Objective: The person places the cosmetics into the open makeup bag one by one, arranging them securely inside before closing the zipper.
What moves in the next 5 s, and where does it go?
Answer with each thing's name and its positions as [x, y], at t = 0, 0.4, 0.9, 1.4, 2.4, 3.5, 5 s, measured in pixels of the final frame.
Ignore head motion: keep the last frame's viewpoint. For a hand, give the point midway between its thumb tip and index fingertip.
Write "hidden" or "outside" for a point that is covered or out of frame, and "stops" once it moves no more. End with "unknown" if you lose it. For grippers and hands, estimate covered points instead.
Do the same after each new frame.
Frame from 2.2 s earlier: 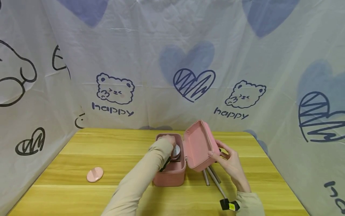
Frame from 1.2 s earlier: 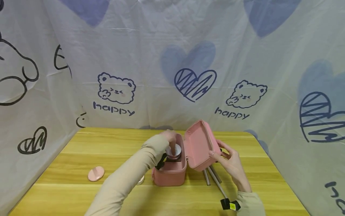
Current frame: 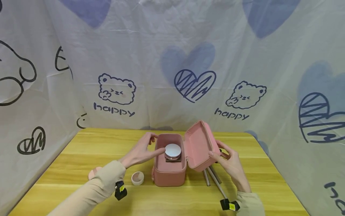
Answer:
small round concealer pot: [138, 178] [138, 178] [138, 178] [138, 178] [137, 178] [149, 151] [175, 163]
left hand: [161, 142] [147, 157] [140, 175] [140, 177] [141, 177] [151, 151] [173, 161]

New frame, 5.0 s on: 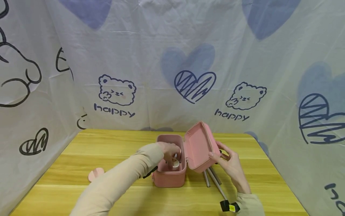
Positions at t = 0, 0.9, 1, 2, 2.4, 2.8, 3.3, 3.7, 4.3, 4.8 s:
left hand: [173, 162] [175, 165] [175, 165] [176, 163] [176, 157] [168, 151] [141, 149] [117, 155] [102, 169] [103, 171]

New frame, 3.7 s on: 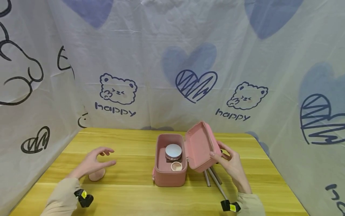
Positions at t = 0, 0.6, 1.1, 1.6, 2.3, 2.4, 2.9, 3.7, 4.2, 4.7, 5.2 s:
round pink powder puff: [97, 175] [97, 175] [97, 173] [98, 174] [105, 163] [109, 161] [131, 147] [162, 140] [174, 137] [176, 145] [176, 147]
left hand: [117, 154] [102, 168] [103, 170] [104, 169] [110, 161] [113, 158] [134, 146] [163, 138] [173, 136] [176, 142] [174, 144]

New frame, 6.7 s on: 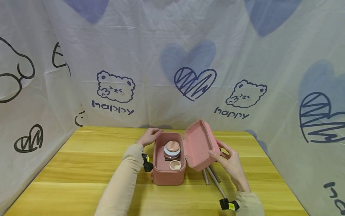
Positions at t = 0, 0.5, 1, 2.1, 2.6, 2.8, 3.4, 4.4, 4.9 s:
left hand: [162, 130] [159, 132] [156, 133] [148, 142] [148, 146] [148, 148] [148, 155] [149, 150] [150, 150]
right hand: [209, 143] [210, 143] [211, 141] [189, 160] [190, 158] [191, 157] [193, 155] [191, 147] [191, 147]

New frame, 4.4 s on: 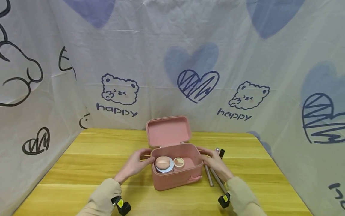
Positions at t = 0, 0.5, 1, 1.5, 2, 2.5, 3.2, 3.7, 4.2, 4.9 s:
pink makeup bag: [175, 160] [175, 160] [173, 160] [172, 161] [172, 161] [171, 162] stops
left hand: [154, 151] [154, 152] [154, 154] [157, 157] [159, 158] [147, 144] [137, 139] [134, 142] [134, 147] [133, 148]
right hand: [195, 149] [195, 148] [196, 154] [195, 153] [192, 153] [192, 151] [191, 150] [190, 149] [189, 148] [202, 145]

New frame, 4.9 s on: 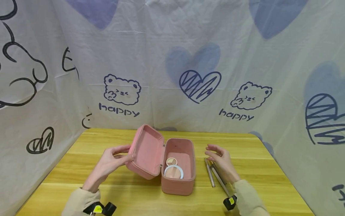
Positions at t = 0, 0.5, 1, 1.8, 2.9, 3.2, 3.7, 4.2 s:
silver cosmetic pen: [209, 172] [209, 172] [209, 172] [209, 175] [200, 158] [195, 152] [185, 158] [185, 163]
right hand: [204, 146] [208, 150] [204, 162] [204, 164] [196, 145] [190, 139] [181, 140] [180, 144]

